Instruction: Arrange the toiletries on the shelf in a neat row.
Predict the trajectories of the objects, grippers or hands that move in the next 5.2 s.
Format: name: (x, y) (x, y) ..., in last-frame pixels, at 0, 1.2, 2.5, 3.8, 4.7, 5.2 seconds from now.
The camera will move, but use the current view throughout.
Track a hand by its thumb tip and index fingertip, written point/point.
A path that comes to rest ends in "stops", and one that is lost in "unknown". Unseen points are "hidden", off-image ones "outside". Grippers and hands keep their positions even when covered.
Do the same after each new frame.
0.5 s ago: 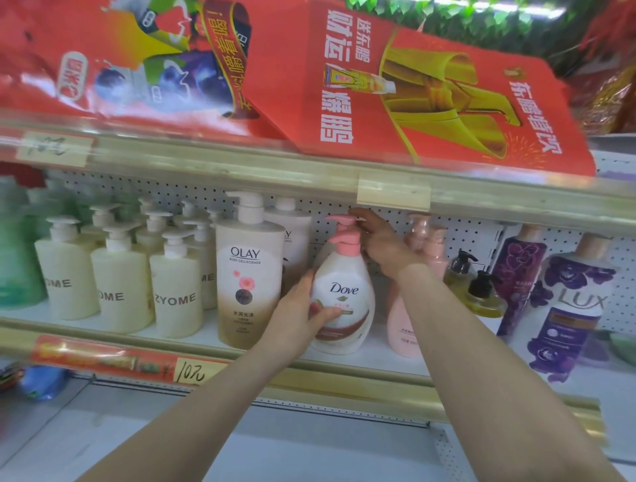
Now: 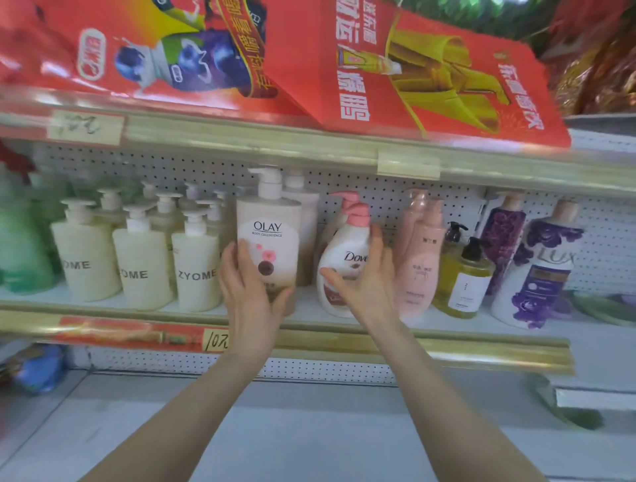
slim pink pump bottle: (408, 227) (408, 227) (404, 209) (397, 222) stops
yellow bottle with black pump and white label: (464, 283) (464, 283) (464, 283) (469, 289) (484, 284) (485, 286)
white and purple LUX bottle: (539, 270) (539, 270) (539, 270) (539, 270) (530, 268) (525, 265)
left hand: (287, 290)/(241, 243) (333, 291)/(321, 249) (414, 293)/(404, 248) (413, 304)/(411, 253) (480, 316)/(460, 266) (477, 317)/(464, 267)
right hand: (324, 271)/(372, 227) (415, 249)/(456, 234) (429, 211)/(418, 200) (448, 268)/(485, 261) (515, 285)/(559, 269) (516, 285)/(549, 265)

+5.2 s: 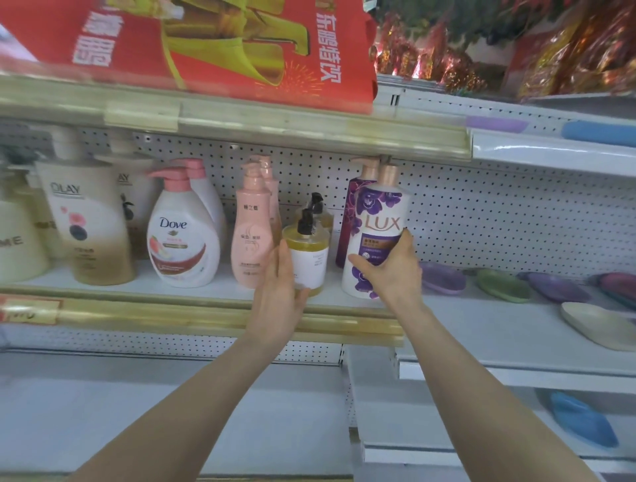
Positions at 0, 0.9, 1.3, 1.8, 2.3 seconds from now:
left hand: (305, 288)/(286, 236) (268, 267)/(227, 229) (261, 273)/(227, 234) (211, 269)/(143, 221) (197, 272)/(144, 223)
right hand: (352, 256)/(393, 235) (286, 244)/(319, 217) (289, 244)/(322, 215) (227, 220)/(270, 188) (238, 227)/(272, 200)

